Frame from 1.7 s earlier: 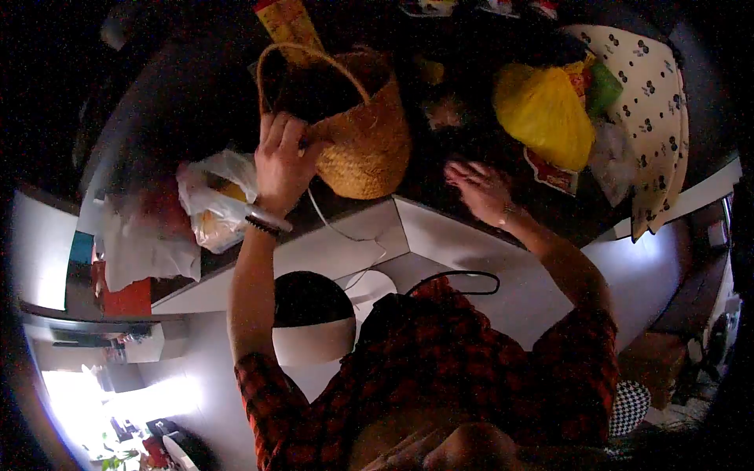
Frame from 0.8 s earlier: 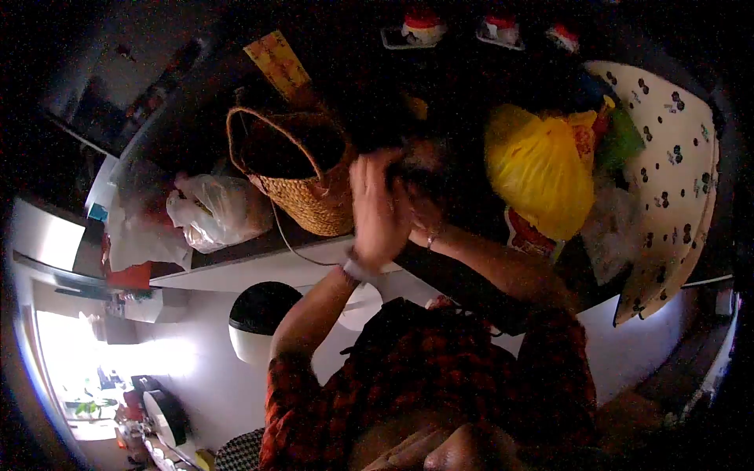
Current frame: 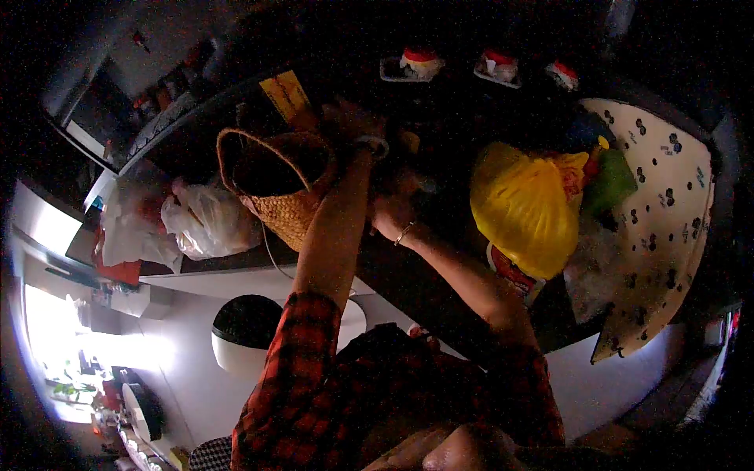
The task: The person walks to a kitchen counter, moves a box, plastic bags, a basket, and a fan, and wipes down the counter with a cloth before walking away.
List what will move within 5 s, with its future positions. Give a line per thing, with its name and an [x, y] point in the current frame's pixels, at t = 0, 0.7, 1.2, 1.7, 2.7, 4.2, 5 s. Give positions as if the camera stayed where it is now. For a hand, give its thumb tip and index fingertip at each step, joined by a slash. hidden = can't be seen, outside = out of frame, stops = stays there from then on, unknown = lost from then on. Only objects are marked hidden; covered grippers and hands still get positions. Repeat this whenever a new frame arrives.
pinkish-purple cleaning cloth: [375, 219] hidden hidden hidden hidden [449, 286] [467, 305]
small clear packet with brown contents: [411, 184] [411, 184] [411, 184] [411, 184] [416, 220] [405, 203] [405, 203]
left hand: [386, 112]/[332, 93] [393, 89]/[348, 61] [393, 102]/[344, 83] [391, 119]/[350, 94] [416, 239]/[411, 212] [391, 223]/[395, 205] [540, 195]/[556, 152]
right hand: [370, 212]/[372, 217] [357, 152]/[358, 147] [380, 196]/[380, 186] [370, 194]/[367, 181] [386, 188]/[380, 178] [432, 310]/[442, 286] [453, 325]/[463, 299]

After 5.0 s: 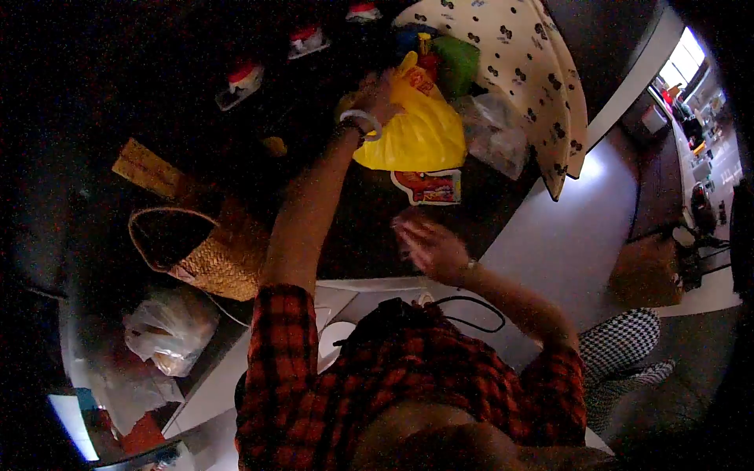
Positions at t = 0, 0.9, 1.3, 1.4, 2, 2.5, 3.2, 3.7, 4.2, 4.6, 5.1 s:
pinkish-purple cleaning cloth: [409, 230] [366, 176] [353, 160] [352, 168] [346, 203] [367, 201] [384, 199] [384, 199] [403, 202] [438, 175] [410, 198]
yellow plastic bag: [412, 127] [416, 61] [409, 65] [412, 66] [409, 87] [407, 114] [402, 125] [399, 126] [406, 127] [403, 138] [394, 134]
red cartoon snack packet: [428, 186] [428, 186] [428, 186] [428, 186] [428, 186] [428, 186] [442, 182] [497, 123] stops
left hand: [402, 108]/[391, 68] [379, 26]/[369, 13] [362, 29]/[355, 16] [364, 28]/[355, 14] [374, 50]/[369, 28] [374, 77]/[367, 57] [375, 96]/[369, 73] [371, 97]/[360, 78] [387, 101]/[377, 79] [394, 115]/[384, 85] [375, 177]/[371, 166]
right hand: [412, 253]/[402, 227] [361, 135]/[358, 127] [354, 163]/[351, 159] [369, 142]/[367, 136] [356, 199]/[345, 179] [365, 210]/[358, 189] [460, 203]/[452, 185] [437, 183]/[436, 172] [416, 212]/[410, 192] [444, 167]/[450, 155] [420, 200]/[418, 190]

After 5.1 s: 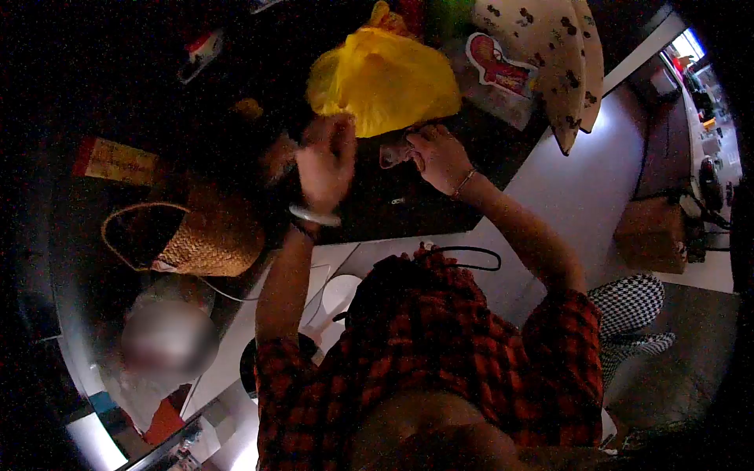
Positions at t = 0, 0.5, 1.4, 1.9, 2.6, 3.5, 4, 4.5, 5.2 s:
pinkish-purple cleaning cloth: [401, 151] [404, 150] [385, 183] [347, 232] [398, 178] [434, 172] [468, 150] [463, 134] [475, 138]
red cartoon snack packet: [500, 66] [500, 66] [500, 66] [500, 66] [500, 66] [500, 66] [502, 56] [475, 31] hidden
translucent plastic bag: [495, 94] [495, 94] [495, 94] [495, 94] [495, 94] [495, 94] [508, 94] [508, 58] [500, 34]
left hand: [355, 132]/[349, 120] [364, 197]/[366, 182] [294, 220]/[289, 208] [292, 218]/[286, 209] [500, 163]/[488, 129] [387, 171]/[378, 138] [502, 117]/[524, 68] [491, 58]/[505, 35] [482, 39]/[487, 11]
right hand: [412, 153]/[409, 141] [419, 158]/[413, 140] [385, 216]/[367, 196] [360, 258]/[334, 244] [399, 218]/[374, 198] [445, 180]/[432, 175] [477, 167]/[468, 152] [469, 145]/[461, 129] [470, 74]/[464, 60]

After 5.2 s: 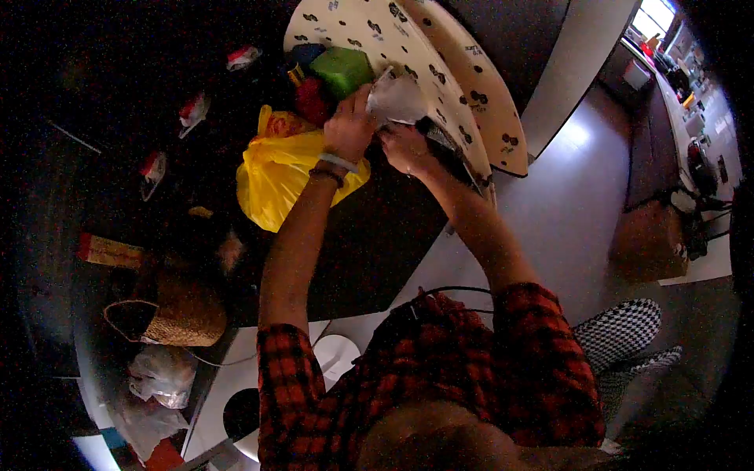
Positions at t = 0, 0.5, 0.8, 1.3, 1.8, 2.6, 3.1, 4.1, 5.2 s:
pinkish-purple cleaning cloth: [375, 224] [379, 228] [429, 179] [370, 263] [290, 264] [407, 229] [451, 194] hidden hidden
translucent plastic bag: [397, 100] [402, 129] [401, 125] [406, 158] [399, 157] stops
cream patterned folding food cover: [436, 77] [436, 77] [436, 77] [436, 77] [436, 77] [436, 77] [436, 77] [436, 77] [426, 43]
left hand: [372, 115]/[368, 85] [375, 131]/[372, 100] [370, 139]/[370, 112] [388, 179]/[402, 155] [282, 291]/[277, 278] [269, 293]/[264, 278] [242, 312]/[231, 299] [472, 148]/[509, 126] [497, 77]/[506, 72]
right hand: [387, 146]/[380, 132] [388, 233]/[373, 224] [429, 193]/[419, 177] [383, 271]/[365, 263] [302, 268]/[284, 259] [413, 238]/[400, 228] [453, 201]/[447, 186] [427, 219]/[415, 205] [401, 110]/[398, 94]

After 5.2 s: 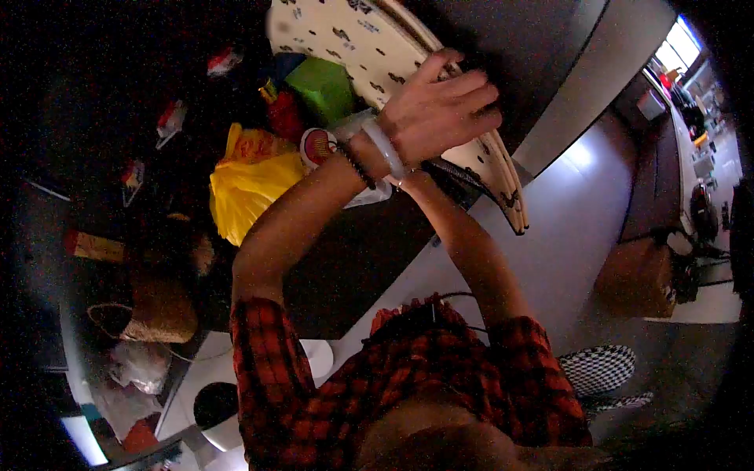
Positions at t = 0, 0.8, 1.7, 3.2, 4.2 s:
pinkish-purple cleaning cloth: hidden [395, 234] hidden [238, 320] [246, 299]
cream patterned folding food cover: [395, 71] [399, 151] [487, 207] [154, 469] [154, 469]
left hand: [469, 124]/[482, 119] [478, 124]/[498, 106] [466, 155]/[508, 131] [369, 399]/[353, 402] [382, 420]/[367, 420]
right hand: [373, 137]/[372, 117] [397, 243]/[390, 222] [337, 346]/[321, 337] [249, 349]/[242, 351] [261, 321]/[257, 319]

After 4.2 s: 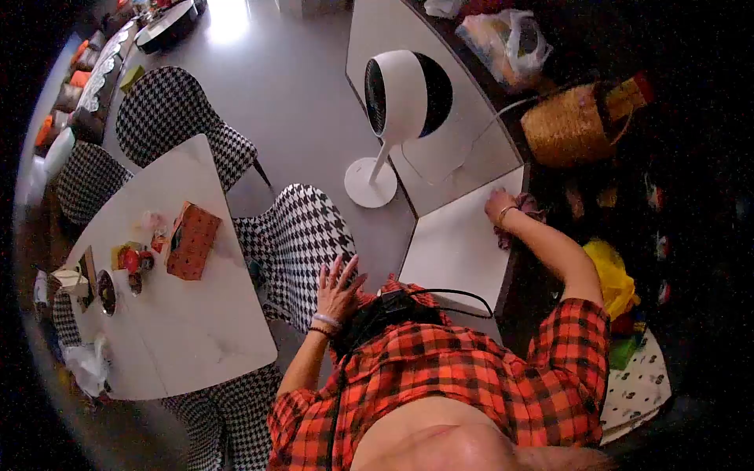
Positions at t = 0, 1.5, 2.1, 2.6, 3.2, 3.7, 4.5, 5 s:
pinkish-purple cleaning cloth: [522, 214] hidden hidden hidden hidden outside [413, 13] [448, 32]
left hand: [351, 290]/[361, 276] [321, 200]/[319, 201] [354, 76]/[364, 85] [374, 60]/[379, 64] [305, 64]/[312, 68] [258, 63]/[260, 69] [295, 19]/[297, 25] [278, 9]/[279, 18]
right hand: [495, 213]/[496, 208] [460, 59]/[453, 52] [460, 48]/[449, 40] [459, 42]/[451, 37] [414, 25]/[411, 24] outside [439, 7]/[447, 9] [454, 23]/[456, 28]

